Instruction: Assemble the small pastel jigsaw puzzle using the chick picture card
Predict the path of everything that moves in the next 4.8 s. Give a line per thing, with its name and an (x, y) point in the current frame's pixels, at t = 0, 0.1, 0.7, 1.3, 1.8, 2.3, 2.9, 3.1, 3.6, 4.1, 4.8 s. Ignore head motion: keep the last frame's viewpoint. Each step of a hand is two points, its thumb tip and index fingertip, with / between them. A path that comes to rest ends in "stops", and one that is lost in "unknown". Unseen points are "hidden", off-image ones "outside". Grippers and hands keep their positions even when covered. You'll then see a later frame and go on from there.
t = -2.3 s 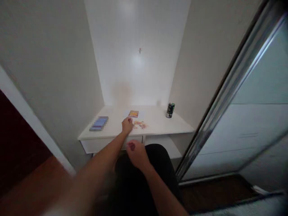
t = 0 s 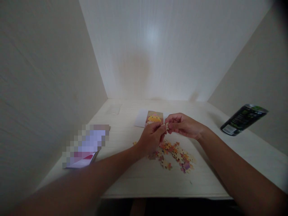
pale yellow puzzle piece: (167, 126) (166, 125) (168, 139) (165, 136) (164, 135) hidden hidden hidden hidden hidden hidden
yellow and pink puzzle piece: hidden hidden hidden hidden hidden hidden hidden hidden hidden (165, 138) (163, 130)
left hand: (168, 126)/(166, 134) (167, 125)/(165, 133) (168, 144)/(161, 145) (164, 135)/(166, 135) (160, 136)/(163, 135) (157, 133)/(163, 130) (155, 134)/(163, 129) (155, 135)/(161, 131) (169, 146)/(165, 144) (166, 142)/(165, 143) (163, 135)/(163, 134)
right hand: (168, 128)/(166, 125) (167, 127)/(165, 124) (169, 142)/(165, 142) (169, 138)/(166, 137) (169, 138)/(167, 138) (168, 145)/(164, 141) (172, 135)/(169, 133) (172, 136)/(169, 133) (174, 156)/(169, 144) (172, 146)/(170, 143) (167, 144)/(165, 138)

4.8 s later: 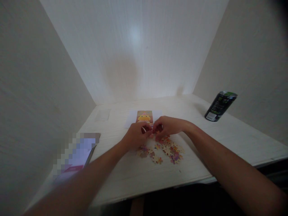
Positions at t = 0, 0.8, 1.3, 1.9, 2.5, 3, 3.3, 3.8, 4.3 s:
yellow and pink puzzle piece: (152, 128) (150, 124) (148, 122) (148, 121) (147, 120) hidden hidden hidden hidden
left hand: (151, 133)/(152, 132) (152, 129)/(149, 125) (149, 126)/(147, 121) (147, 123)/(146, 121) (144, 122)/(145, 121) (139, 132)/(140, 132) (139, 134)/(139, 133) (143, 142)/(143, 140) (142, 141)/(143, 139)
right hand: (156, 140)/(154, 135) (151, 125)/(152, 128) (149, 124)/(150, 125) (149, 122)/(150, 121) (151, 122)/(151, 121) (152, 131)/(150, 131) (152, 136)/(152, 134) (156, 139)/(153, 137) (154, 137)/(156, 138)

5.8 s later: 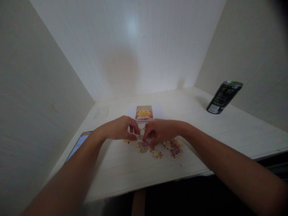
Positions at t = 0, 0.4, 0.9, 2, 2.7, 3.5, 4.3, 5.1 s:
purple puzzle piece: (145, 144) (148, 143) (144, 136) (125, 135) hidden hidden hidden hidden
left hand: (137, 140)/(139, 136) (141, 152)/(142, 143) (145, 142)/(143, 140) (122, 137)/(125, 136) (139, 148)/(142, 145) (129, 139)/(132, 140) (134, 138)/(131, 139) (134, 143)/(132, 141)
right hand: (151, 150)/(143, 144) (153, 144)/(149, 142) (148, 137)/(147, 140) (153, 145)/(150, 143) (150, 140)/(150, 140) (138, 144)/(134, 143) (139, 135)/(136, 138) (156, 158)/(152, 151)

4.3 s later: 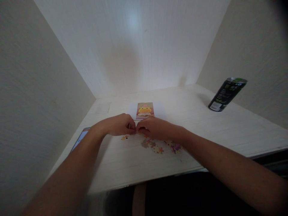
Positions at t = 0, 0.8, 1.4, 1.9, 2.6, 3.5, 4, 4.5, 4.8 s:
orange puzzle piece: (135, 130) hidden hidden hidden hidden (128, 129) stops
gray-brown puzzle piece: (145, 145) (145, 145) (143, 150) (141, 149) stops
cream patterned puzzle piece: hidden hidden hidden hidden (167, 138) (174, 123) (183, 121) (183, 118) (182, 116)
left hand: (135, 134)/(133, 135) (135, 139)/(133, 137) (145, 153)/(145, 143) (152, 150)/(152, 147) (151, 149)/(150, 145) outside/(178, 210) unknown
right hand: (140, 131)/(137, 134) (157, 153)/(153, 146) (158, 147)/(157, 145) (164, 147)/(161, 146) (171, 147)/(165, 140) (175, 126)/(172, 126) (182, 123)/(180, 124) (184, 120)/(182, 121) (183, 119)/(181, 118)

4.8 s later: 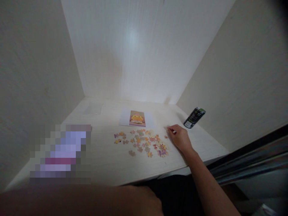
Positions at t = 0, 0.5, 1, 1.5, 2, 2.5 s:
right hand: (169, 130)/(166, 130) (173, 132)/(169, 130) (175, 135)/(170, 133) (154, 132)/(150, 130) (155, 131)/(152, 131) (155, 138)/(150, 135)

